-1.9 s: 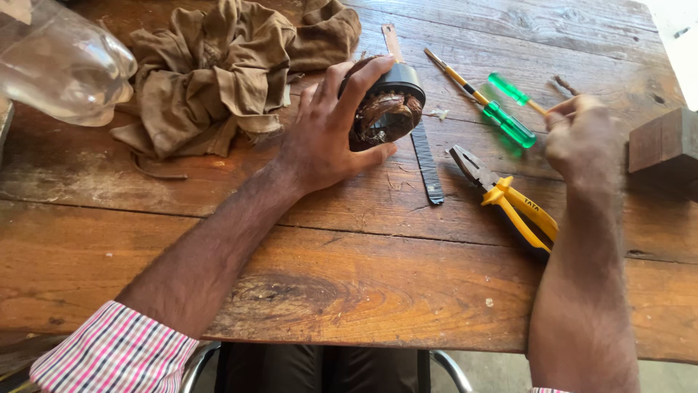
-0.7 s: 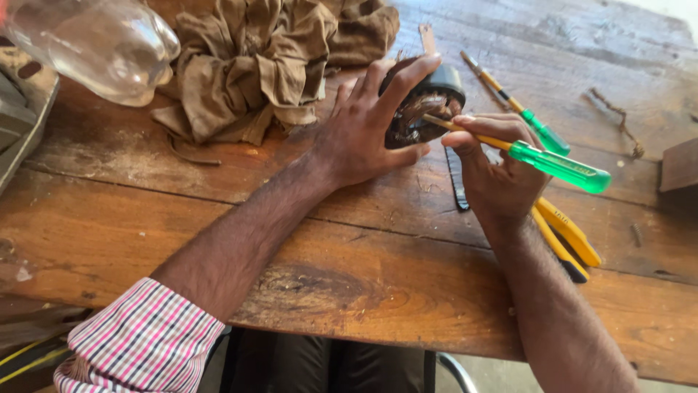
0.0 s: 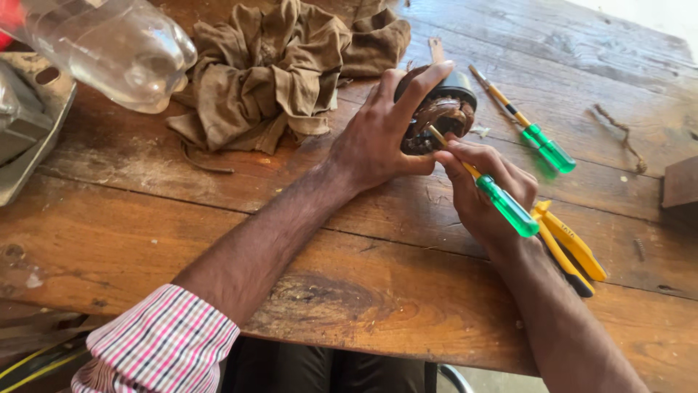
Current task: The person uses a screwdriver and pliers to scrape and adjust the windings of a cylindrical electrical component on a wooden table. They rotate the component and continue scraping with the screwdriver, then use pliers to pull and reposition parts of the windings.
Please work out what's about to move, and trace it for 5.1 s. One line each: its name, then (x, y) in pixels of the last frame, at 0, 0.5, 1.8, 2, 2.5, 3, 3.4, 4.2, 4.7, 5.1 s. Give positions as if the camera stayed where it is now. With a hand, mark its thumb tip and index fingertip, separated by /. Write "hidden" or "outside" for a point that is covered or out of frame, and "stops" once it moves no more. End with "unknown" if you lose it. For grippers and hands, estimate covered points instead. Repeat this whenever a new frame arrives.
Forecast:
long screwdriver with green handle and yellow shaft: (481, 179) (504, 167) (478, 166) (502, 168) (500, 165) (515, 178) (498, 170) (467, 199) (492, 187) (495, 177)
right hand: (437, 157)/(450, 151) (458, 141)/(470, 146) (439, 144)/(449, 141) (455, 138)/(459, 135) (452, 143)/(456, 135) (465, 134)/(475, 134) (456, 141)/(464, 142) (436, 166)/(443, 156) (449, 153)/(458, 150) (449, 142)/(453, 137)

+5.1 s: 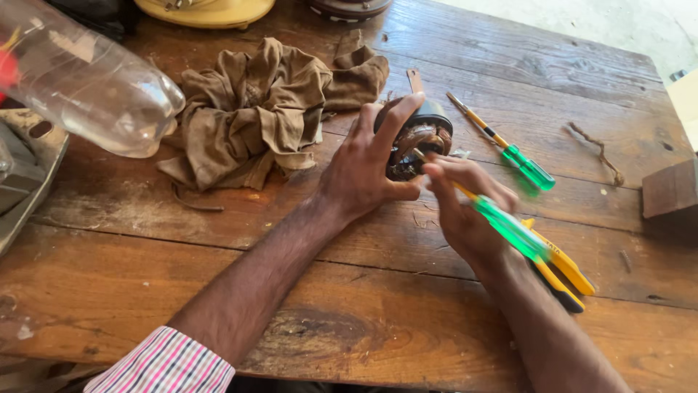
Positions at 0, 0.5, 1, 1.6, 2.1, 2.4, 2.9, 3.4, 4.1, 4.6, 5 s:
long screwdriver with green handle and yellow shaft: (477, 200) (470, 195) (469, 196) (496, 211) (489, 204) (491, 206) (479, 204) (489, 200) (548, 228) (602, 204) (584, 188)
left hand: (428, 180)/(414, 99) (433, 178)/(415, 95) (426, 178)/(414, 96) (430, 188)/(416, 96) (428, 179)/(415, 95) (424, 180)/(417, 94) (421, 190)/(416, 95) (424, 180)/(411, 94) (422, 184)/(412, 98) (411, 176)/(392, 119) (397, 106)/(382, 139)
right hand: (431, 169)/(434, 163) (426, 169)/(431, 168) (426, 172)/(434, 172) (442, 161)/(445, 160) (439, 162)/(441, 161) (437, 163)/(438, 162) (434, 167)/(439, 165) (441, 163)/(445, 163) (491, 180)/(497, 186) (582, 152)/(544, 168) (558, 145)/(517, 167)

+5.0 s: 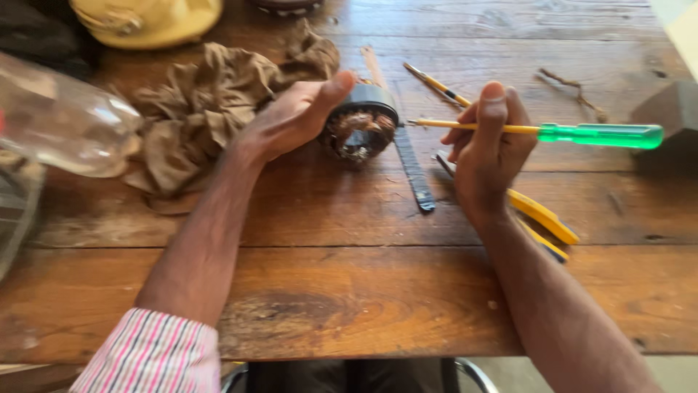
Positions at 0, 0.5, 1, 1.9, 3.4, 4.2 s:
long screwdriver with green handle and yellow shaft: (538, 131) (532, 123) (531, 129) (474, 160) hidden (508, 136)
left hand: (333, 84)/(344, 122) (366, 84)/(314, 116) (337, 103)/(339, 90) (386, 172)/(351, 89) (382, 174)/(349, 87) (376, 172)/(348, 89)
right hand: (499, 91)/(471, 123) (496, 86)/(470, 120) (495, 89)/(471, 121) (424, 125)/(415, 150) (310, 298)/(304, 230) (481, 89)/(461, 113)

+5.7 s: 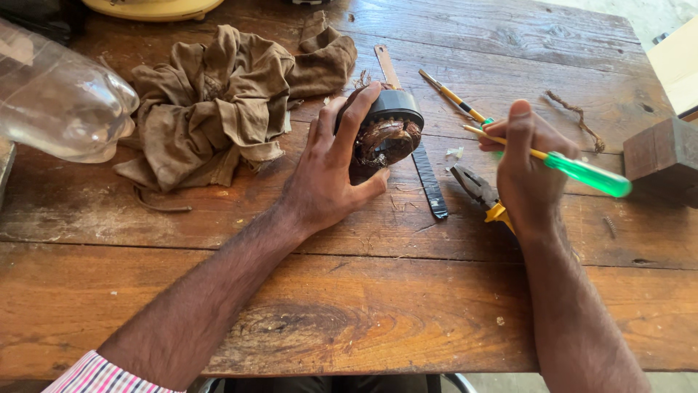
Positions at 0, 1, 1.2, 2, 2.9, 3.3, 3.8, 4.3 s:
long screwdriver with green handle and yellow shaft: (545, 157) (482, 212) (479, 207) (473, 208) hidden hidden (532, 218) (520, 165)
left hand: (387, 177)/(372, 92) (390, 179)/(373, 92) (390, 178)/(372, 91) (383, 164)/(366, 86) (391, 179)/(371, 91) (393, 177)/(372, 93) (392, 174)/(369, 92) (388, 174)/(369, 91)
right hand: (522, 105)/(489, 129) (442, 153)/(426, 171) (439, 153)/(423, 169) (411, 159)/(413, 157) (354, 311)/(345, 285) (312, 342)/(299, 306) (484, 116)/(466, 109) (452, 127)/(448, 118)

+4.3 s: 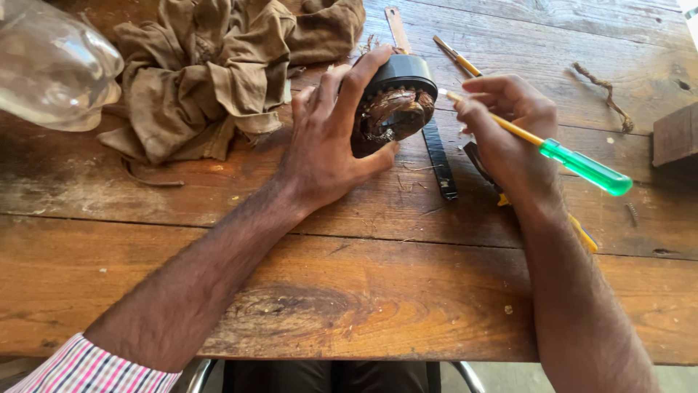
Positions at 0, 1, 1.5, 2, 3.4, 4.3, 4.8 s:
long screwdriver with green handle and yellow shaft: (541, 144) (528, 146) (518, 158) (545, 134) (507, 170) (496, 193) (507, 179)
left hand: (395, 151)/(377, 57) (394, 150)/(376, 56) (397, 150)/(377, 55) (398, 151)/(379, 55) (405, 151)/(381, 58) stops
right hand: (468, 100)/(464, 90) (450, 119)/(453, 120) (449, 132)/(447, 125) (462, 115)/(451, 117) (421, 125)/(420, 132) (417, 136)/(418, 148) (421, 132)/(419, 150)

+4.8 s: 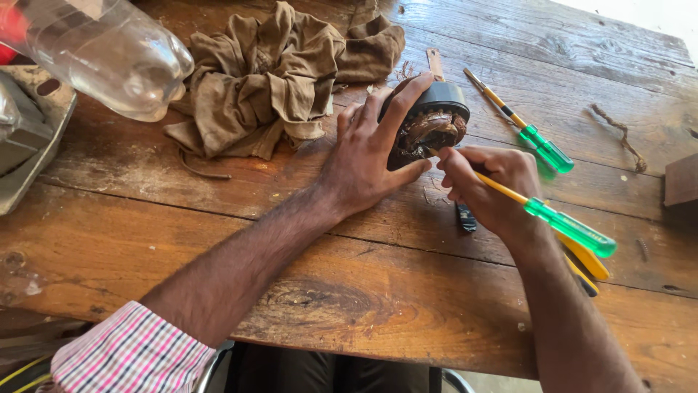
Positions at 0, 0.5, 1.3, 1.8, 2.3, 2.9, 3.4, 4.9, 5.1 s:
long screwdriver with green handle and yellow shaft: (526, 203) (535, 206) (539, 205) (557, 198) (554, 189) (512, 203) (498, 204) (516, 187) (520, 185)
left hand: (435, 168)/(421, 81) (427, 175)/(421, 82) (431, 168)/(432, 87) (430, 144)/(408, 59) (408, 140)/(402, 81) (430, 152)/(422, 72) (432, 157)/(423, 76) (424, 153)/(420, 74) (428, 151)/(422, 74)
right hand: (449, 153)/(444, 169) (451, 151)/(454, 159) (469, 157)/(464, 134) (481, 150)/(477, 136) (469, 139)/(480, 136) (462, 161)/(466, 146) (451, 161)/(461, 157) (463, 153)/(466, 153) (461, 152)/(466, 151)

